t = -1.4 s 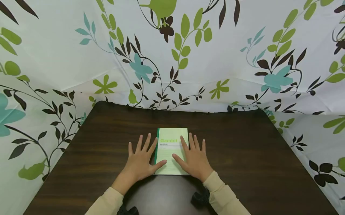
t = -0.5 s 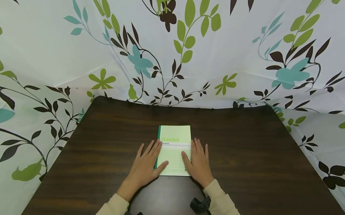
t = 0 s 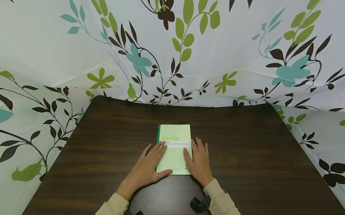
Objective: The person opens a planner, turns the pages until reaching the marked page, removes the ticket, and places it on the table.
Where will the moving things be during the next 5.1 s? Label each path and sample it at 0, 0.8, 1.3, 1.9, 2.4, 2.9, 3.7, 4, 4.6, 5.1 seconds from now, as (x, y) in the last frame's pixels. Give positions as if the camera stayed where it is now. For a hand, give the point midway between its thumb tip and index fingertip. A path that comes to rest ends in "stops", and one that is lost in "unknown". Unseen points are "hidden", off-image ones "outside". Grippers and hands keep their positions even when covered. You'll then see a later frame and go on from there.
light green notebook: (174, 149) (174, 149) (174, 149) (174, 148) (174, 148) (170, 147) (170, 146) (170, 145) (157, 143) (157, 144)
left hand: (168, 159) (168, 163) (168, 164) (168, 163) (163, 154) (151, 146) (162, 159) (154, 152) (123, 139) (152, 152)
right hand: (187, 146) (190, 144) (189, 145) (193, 146) (191, 145) (175, 144) (179, 142) (183, 143) (186, 142) (188, 142)

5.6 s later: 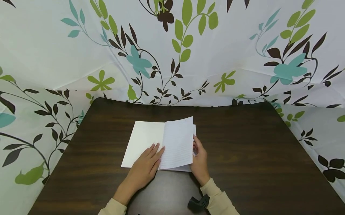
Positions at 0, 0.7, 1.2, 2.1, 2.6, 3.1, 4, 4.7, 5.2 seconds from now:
right hand: (186, 143) (163, 147) (154, 160) (183, 150) (173, 156) (192, 151) (153, 165) (185, 147) (174, 155)

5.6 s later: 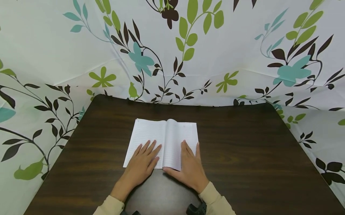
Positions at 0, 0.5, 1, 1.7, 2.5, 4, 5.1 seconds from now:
pink paper ticket: hidden hidden hidden (177, 144) (177, 144) (183, 146) (216, 145)
left hand: (158, 154) (158, 154) (157, 155) (116, 132) (157, 153) (158, 157) (157, 157)
right hand: (172, 157) (175, 157) (192, 146) (158, 158) (156, 160) (191, 129) (186, 135)

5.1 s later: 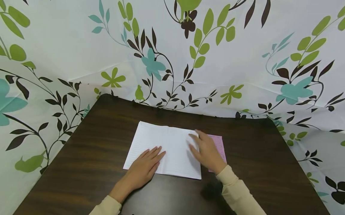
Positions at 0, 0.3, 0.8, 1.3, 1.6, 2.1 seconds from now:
light green notebook: (165, 150) (165, 150) (165, 150) (167, 150) (168, 150) (184, 151)
left hand: (160, 160) (161, 159) (145, 152) (129, 140) (134, 139) (171, 160)
right hand: (190, 141) (165, 157) (180, 157) unknown

